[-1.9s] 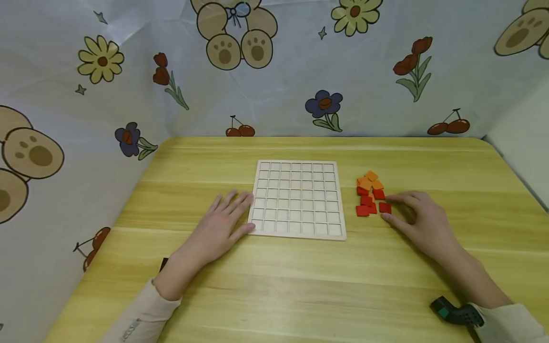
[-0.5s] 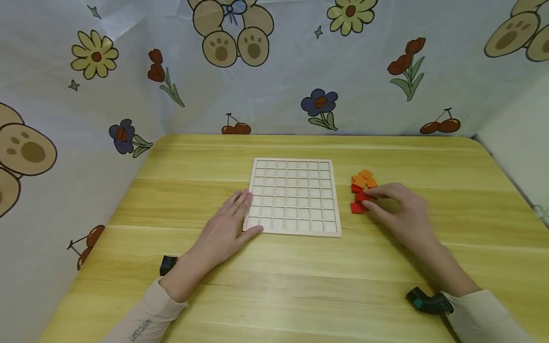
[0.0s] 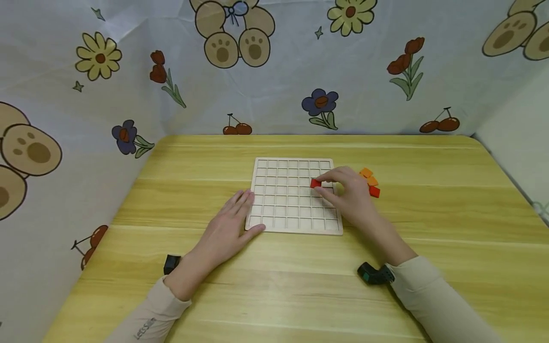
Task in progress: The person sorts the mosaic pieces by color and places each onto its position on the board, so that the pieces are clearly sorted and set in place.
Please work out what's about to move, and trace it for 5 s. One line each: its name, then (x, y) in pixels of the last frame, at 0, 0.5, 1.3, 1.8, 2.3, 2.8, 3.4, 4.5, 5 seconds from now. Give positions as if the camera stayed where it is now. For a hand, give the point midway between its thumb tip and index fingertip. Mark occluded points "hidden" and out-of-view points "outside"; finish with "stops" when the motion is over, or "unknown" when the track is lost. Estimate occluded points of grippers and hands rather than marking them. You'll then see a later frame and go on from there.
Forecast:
red square tile: (316, 184) (279, 179) (272, 189) stops
right hand: (321, 186) (282, 180) (275, 190) (276, 194) (306, 193) (358, 189) (379, 192) (378, 194) (374, 188)

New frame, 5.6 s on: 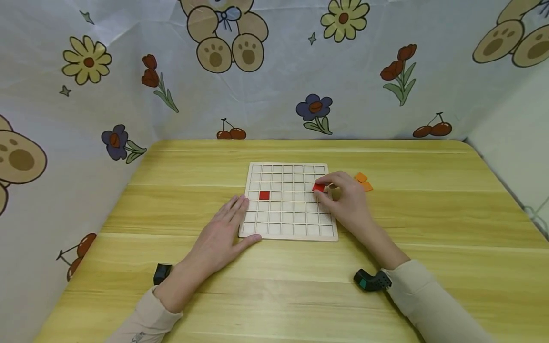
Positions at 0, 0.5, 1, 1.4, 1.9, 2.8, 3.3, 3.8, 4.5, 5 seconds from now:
red square tile: (318, 188) (292, 189) (279, 195) stops
right hand: (320, 188) (292, 191) (280, 196) (279, 197) (280, 197) (333, 193) (356, 191) (355, 193) stops

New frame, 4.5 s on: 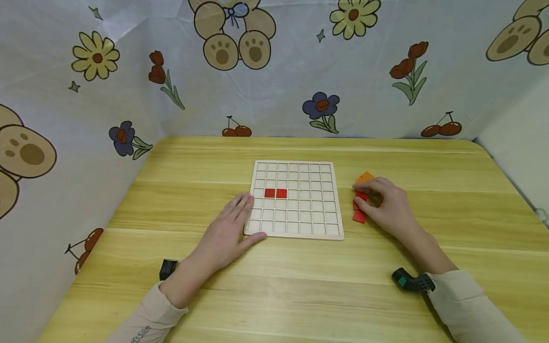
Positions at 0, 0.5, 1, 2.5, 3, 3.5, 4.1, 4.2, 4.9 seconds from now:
red square tile: (361, 195) (360, 195) (352, 192) (295, 195) stops
right hand: (360, 195) (359, 194) (349, 191) (299, 196) (297, 198) (310, 201) (358, 206) stops

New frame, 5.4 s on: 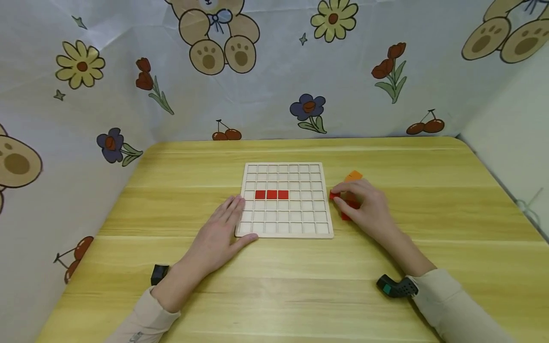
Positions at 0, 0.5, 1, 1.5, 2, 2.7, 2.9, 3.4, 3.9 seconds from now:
red square tile: (335, 195) (303, 192) (299, 195) stops
right hand: (338, 197) (306, 192) (301, 198) (299, 198) (308, 197) (342, 204) (343, 205) (343, 215) (347, 216)

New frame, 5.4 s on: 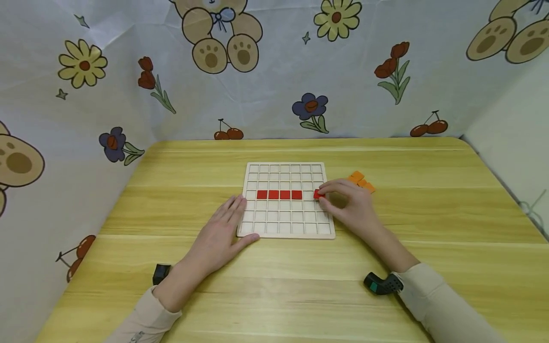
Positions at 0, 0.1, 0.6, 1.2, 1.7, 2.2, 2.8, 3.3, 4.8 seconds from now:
red square tile: (318, 194) (313, 194) (310, 194) stops
red square tile: (359, 208) (359, 208) (359, 208) (359, 208) (359, 208) (359, 208) (360, 209) (360, 209) (319, 193)
right hand: (324, 198) (318, 199) (314, 199) (316, 196) (333, 198) (365, 204) (362, 210) (361, 211) (319, 195)

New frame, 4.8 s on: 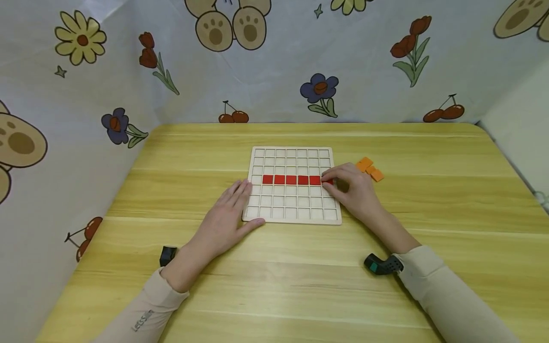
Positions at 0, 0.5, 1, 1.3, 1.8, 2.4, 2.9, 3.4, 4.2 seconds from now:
orange square tile: (362, 166) (362, 166) (362, 166) (362, 167) (360, 169) (359, 170) (358, 171) (358, 171) (337, 171)
right hand: (327, 183) (330, 181) (358, 164) (363, 164) (362, 168) (361, 168) (360, 168) (359, 168) (339, 171)

